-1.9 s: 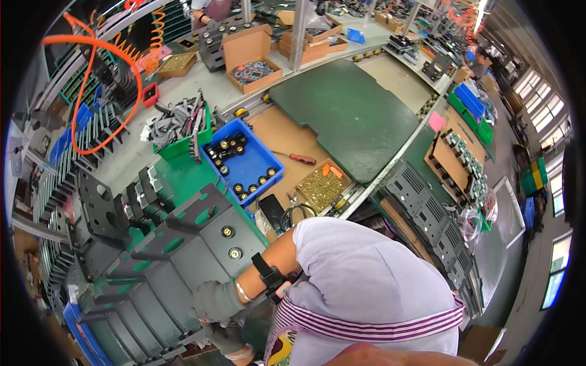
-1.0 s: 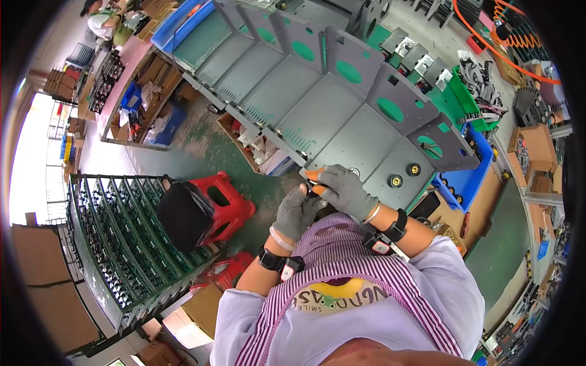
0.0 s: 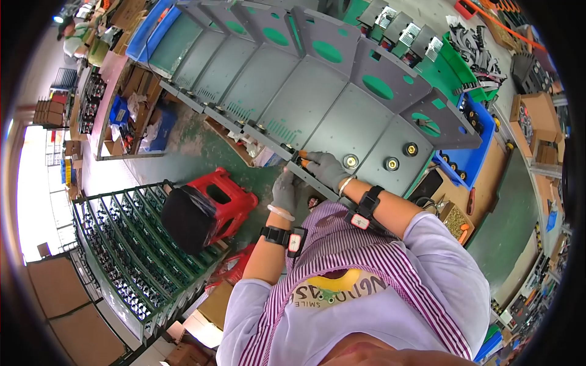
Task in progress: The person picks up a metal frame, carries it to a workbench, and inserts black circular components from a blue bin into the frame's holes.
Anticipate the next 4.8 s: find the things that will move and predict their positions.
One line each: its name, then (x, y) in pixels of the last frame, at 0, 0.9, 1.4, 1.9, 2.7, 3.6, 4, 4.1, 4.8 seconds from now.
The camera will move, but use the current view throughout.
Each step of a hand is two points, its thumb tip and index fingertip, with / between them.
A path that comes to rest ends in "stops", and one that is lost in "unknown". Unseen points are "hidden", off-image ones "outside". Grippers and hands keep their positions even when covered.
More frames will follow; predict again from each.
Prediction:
black round connector with brass center: (351, 161) (351, 161) (351, 161) (351, 161) (351, 161) (351, 161) (351, 161) (351, 161) (327, 210)
left hand: (295, 169)/(300, 168) (294, 170)/(298, 170) (295, 171)/(299, 169) (294, 170)/(299, 168) (294, 167)/(301, 164) (296, 170)/(301, 167) (294, 167)/(302, 167) (294, 170)/(300, 170) (316, 228)/(311, 223)
right hand: (308, 164)/(304, 156) (303, 163)/(304, 159) (303, 169)/(298, 160) (301, 163)/(305, 163) (301, 154)/(308, 156) (304, 148)/(313, 164) (330, 137)/(333, 140) (355, 159)/(353, 145) (325, 205)/(317, 206)

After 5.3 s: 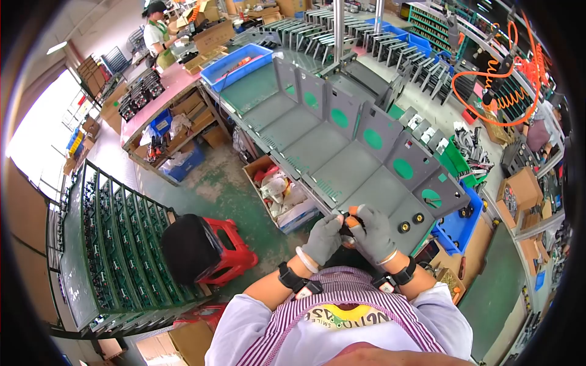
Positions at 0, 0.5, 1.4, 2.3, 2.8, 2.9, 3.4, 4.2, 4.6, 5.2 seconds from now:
black round connector with brass center: (346, 221) (370, 232) (359, 234) stops
black round connector with brass center: (404, 227) (404, 227) (404, 227) (404, 227) (404, 227) (404, 227) (404, 227) (404, 227) (402, 236) (399, 253)
left hand: (340, 217)/(350, 218) (371, 235)/(378, 231) (357, 242)/(359, 240) (359, 236)/(361, 237) (359, 235)/(360, 237) (359, 236)/(361, 237) (361, 233)/(362, 236) (359, 235)/(361, 237) (360, 236)/(362, 236) (400, 264)/(403, 254)
right hand: (353, 220)/(353, 205) (379, 233)/(377, 220) (370, 230)/(364, 225) (365, 235)/(360, 229) (367, 233)/(361, 231) (367, 234)/(360, 231) (368, 233)/(363, 230) (366, 226)/(372, 238) (394, 220)/(392, 227) (411, 257)/(401, 251)

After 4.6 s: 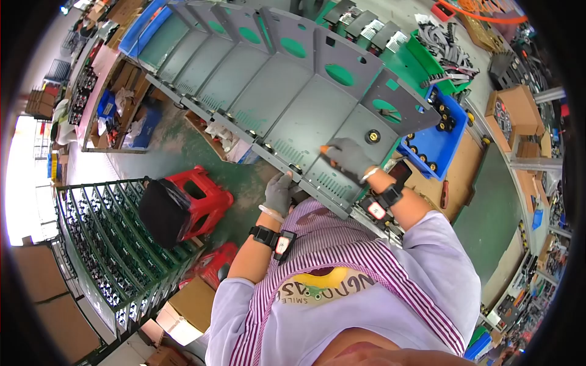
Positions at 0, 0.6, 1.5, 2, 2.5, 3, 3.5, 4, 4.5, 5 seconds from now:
black round connector with brass center: (348, 166) (339, 195) (299, 209) (316, 194) (307, 177) (310, 177) (310, 178) (310, 177) (309, 178) (315, 180)
left hand: (289, 172)/(296, 171) (332, 213)/(334, 200) (286, 213)/(303, 209) (307, 198)/(320, 195) (308, 192)/(308, 188) (306, 185)/(310, 185) stops
right hand: (325, 150)/(328, 156) (345, 206)/(334, 194) (305, 214)/(301, 196) (340, 186)/(335, 174) (320, 178)/(313, 170) (318, 180)/(314, 176) (318, 178)/(315, 173) (319, 179)/(314, 178) (326, 161)/(326, 182) (363, 149)/(366, 144)

